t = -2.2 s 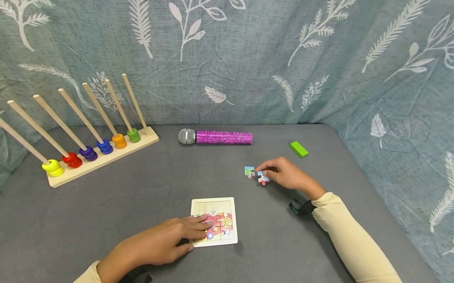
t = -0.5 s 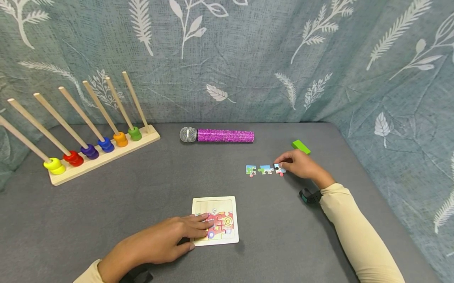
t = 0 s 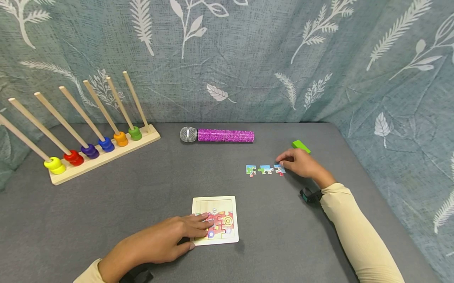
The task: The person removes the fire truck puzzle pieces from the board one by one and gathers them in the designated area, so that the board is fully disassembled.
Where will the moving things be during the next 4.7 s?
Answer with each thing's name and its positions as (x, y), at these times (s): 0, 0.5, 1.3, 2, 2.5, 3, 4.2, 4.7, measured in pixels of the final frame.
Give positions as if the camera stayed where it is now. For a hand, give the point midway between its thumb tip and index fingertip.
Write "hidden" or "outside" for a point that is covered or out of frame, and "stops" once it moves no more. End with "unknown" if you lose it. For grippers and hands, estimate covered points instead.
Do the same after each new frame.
left hand: (195, 235) (197, 236) (193, 216) (191, 216) (190, 218) (193, 217) stops
right hand: (269, 162) (264, 162) (242, 179) (224, 197) (219, 200) (207, 204) (200, 210) (197, 212)

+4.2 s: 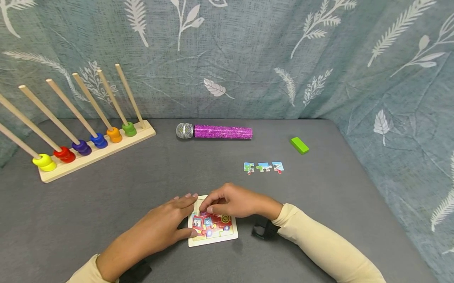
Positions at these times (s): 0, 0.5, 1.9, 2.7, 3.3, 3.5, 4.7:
red truck cab puzzle piece: (198, 222) (198, 222) (210, 216) (229, 199) (239, 187) (243, 184) (250, 180)
right hand: (196, 208) (194, 210) (205, 206) (222, 191) (232, 182) (235, 178) (242, 175)

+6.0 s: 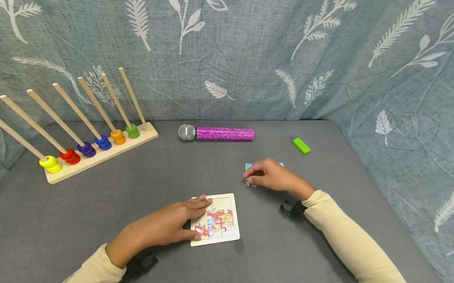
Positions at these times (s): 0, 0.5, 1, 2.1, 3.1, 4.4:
right hand: (237, 178) (231, 187) (223, 195) (211, 206) (208, 207) (204, 208)

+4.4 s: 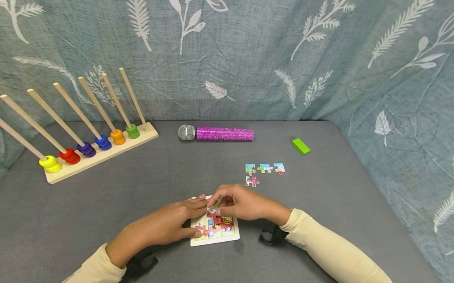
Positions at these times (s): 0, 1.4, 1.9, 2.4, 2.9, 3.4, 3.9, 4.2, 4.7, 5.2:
red puzzle piece with blue window: (213, 218) (232, 222) (240, 213) (253, 195) (262, 185) (265, 183) stops
left hand: (199, 218) (198, 217) (198, 217) (198, 218) (198, 218) (198, 218) (198, 218) (198, 218) (200, 220) (205, 227)
right hand: (204, 208) (219, 210) (228, 201) (241, 185) (250, 176) (254, 174) (255, 174) (254, 172) (241, 181) (232, 188)

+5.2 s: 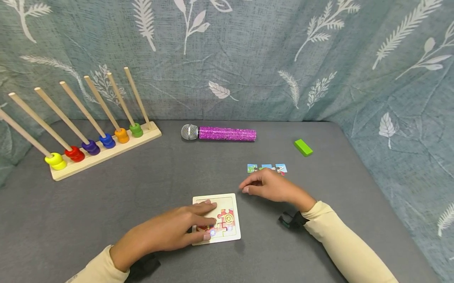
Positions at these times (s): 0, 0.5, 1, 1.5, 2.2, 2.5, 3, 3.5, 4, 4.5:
red puzzle piece with yellow hose: (228, 217) (228, 217) (228, 217) (228, 217) (228, 218) (228, 218) (228, 219) (227, 218) (228, 213) (238, 197)
right hand: (233, 188) (223, 192) (217, 199) (215, 202) (216, 206) (217, 208) (218, 212) (216, 213) (218, 206) (227, 191)

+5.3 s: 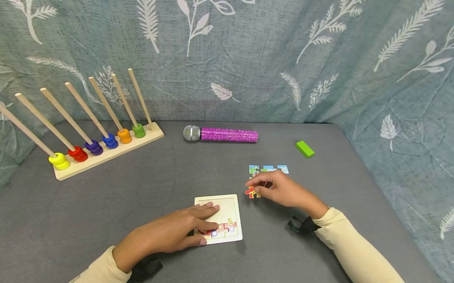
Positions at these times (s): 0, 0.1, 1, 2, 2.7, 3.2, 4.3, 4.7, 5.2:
red puzzle piece with yellow hose: (253, 193) (255, 191) (272, 185) (284, 184) stops
right hand: (242, 186) (243, 186) (260, 179) (272, 177) (272, 179) (271, 177) (242, 196) (232, 205) (220, 213)

